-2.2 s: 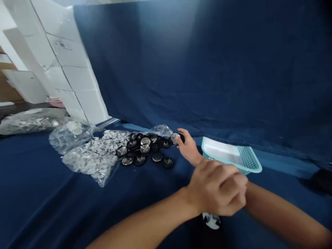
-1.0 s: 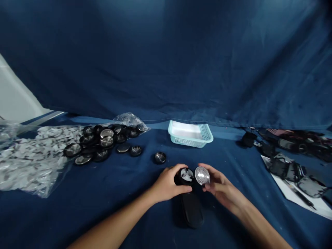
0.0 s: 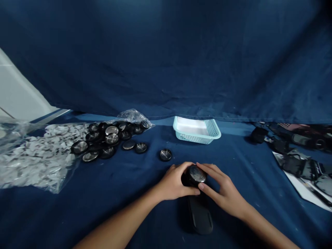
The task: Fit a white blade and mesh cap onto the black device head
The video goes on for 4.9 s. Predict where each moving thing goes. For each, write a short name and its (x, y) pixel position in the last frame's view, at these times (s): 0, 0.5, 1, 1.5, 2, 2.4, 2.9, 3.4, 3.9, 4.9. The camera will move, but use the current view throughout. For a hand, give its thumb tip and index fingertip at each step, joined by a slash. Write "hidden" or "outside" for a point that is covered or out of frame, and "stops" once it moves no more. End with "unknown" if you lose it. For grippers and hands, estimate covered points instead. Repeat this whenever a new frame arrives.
black device body: (198, 205) (198, 205) (197, 206) (197, 204) (201, 203) (203, 198) (215, 190) (218, 190) (215, 198) (224, 208)
round metal mesh cap: (197, 174) (194, 176) (194, 177) (194, 176) (195, 176) (196, 171) (200, 177) (199, 176) (199, 176) (208, 186)
left hand: (200, 195)/(195, 165) (200, 198)/(193, 162) (200, 200)/(192, 158) (199, 199)/(191, 158) (205, 201)/(199, 156) (205, 182)/(203, 161) (198, 186)/(202, 165) (205, 182)/(204, 163) (211, 184)/(203, 160) (214, 203)/(224, 181)
right hand: (201, 186)/(196, 164) (202, 187)/(191, 166) (200, 189)/(186, 179) (191, 184)/(187, 170) (205, 168)/(202, 164) (214, 164)/(197, 164) (213, 169)/(201, 162) (218, 173)/(207, 162) (213, 168)/(197, 181) (215, 171)/(200, 196)

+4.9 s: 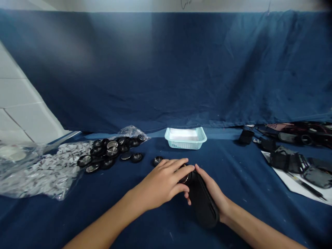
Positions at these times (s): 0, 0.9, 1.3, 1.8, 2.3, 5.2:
black device body: (201, 196) (196, 176) (198, 174) (197, 176) (199, 174) (203, 216)
round metal mesh cap: (184, 176) (181, 170) (184, 169) (183, 169) (187, 165) (190, 186)
left hand: (189, 189)/(197, 170) (183, 163)/(184, 163) (185, 179)/(182, 154) (183, 157)/(186, 167) (186, 165)/(178, 146) (194, 214)/(198, 171)
right hand: (194, 167)/(183, 189) (194, 176)/(194, 160) (197, 170)/(195, 158) (195, 168)/(192, 159) (199, 163)/(195, 157) (192, 177)/(186, 205)

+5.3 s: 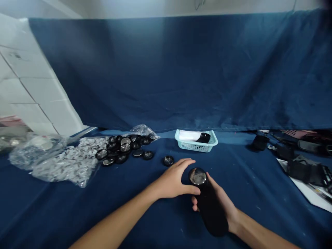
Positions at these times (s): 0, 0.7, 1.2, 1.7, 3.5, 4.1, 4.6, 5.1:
black device body: (210, 204) outside outside outside outside hidden hidden hidden
round metal mesh cap: (197, 176) (139, 204) (124, 229) (164, 214) outside hidden hidden hidden
left hand: (201, 197)/(197, 163) outside/(145, 223) outside/(134, 224) (133, 245)/(144, 221) outside unknown
right hand: (203, 175)/(193, 194) outside/(126, 196) outside/(92, 221) outside/(143, 216) unknown

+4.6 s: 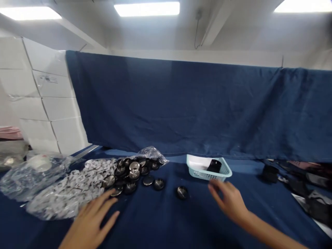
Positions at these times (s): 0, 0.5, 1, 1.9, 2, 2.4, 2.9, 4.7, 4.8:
black device body: (214, 167) (212, 168) (210, 159) (215, 221) (219, 200) (216, 195) (210, 215) (209, 229) (209, 229)
left hand: (116, 210)/(119, 199) (163, 183)/(160, 174) (164, 188)/(162, 178) (165, 187)/(162, 178) (165, 187)/(162, 178) (165, 186)/(162, 178) (165, 187)/(162, 178) (188, 198)/(185, 185) (205, 216)/(196, 188)
right hand: (210, 186)/(209, 184) (208, 163)/(210, 161) (210, 151)/(209, 147) (211, 217)/(204, 200) (213, 201)/(204, 203) (208, 199)/(200, 203) (211, 207)/(206, 183) (205, 205)/(205, 209) (206, 205)/(205, 210)

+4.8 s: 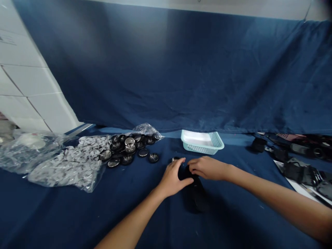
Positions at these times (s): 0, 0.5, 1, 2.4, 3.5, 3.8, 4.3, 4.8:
right hand: (194, 172)/(193, 176) (193, 171)/(194, 176) (193, 169)/(193, 176) (190, 170)/(190, 170) (191, 170)/(191, 170) (195, 171)/(192, 173) (192, 174)/(188, 175) (192, 172)/(192, 175)

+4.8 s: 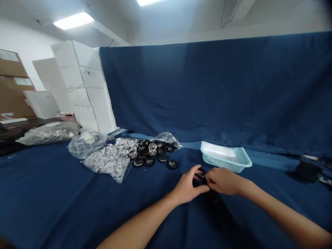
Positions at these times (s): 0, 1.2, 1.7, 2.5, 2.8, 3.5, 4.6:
white plastic blade: hidden hidden (125, 144) (205, 166) (207, 167) (209, 175) (215, 181)
left hand: (209, 189)/(201, 165) (130, 149)/(127, 148) (128, 145)/(125, 143) (205, 165)/(202, 165) (206, 166)/(206, 169) (204, 180)/(206, 174) (206, 187)/(211, 183)

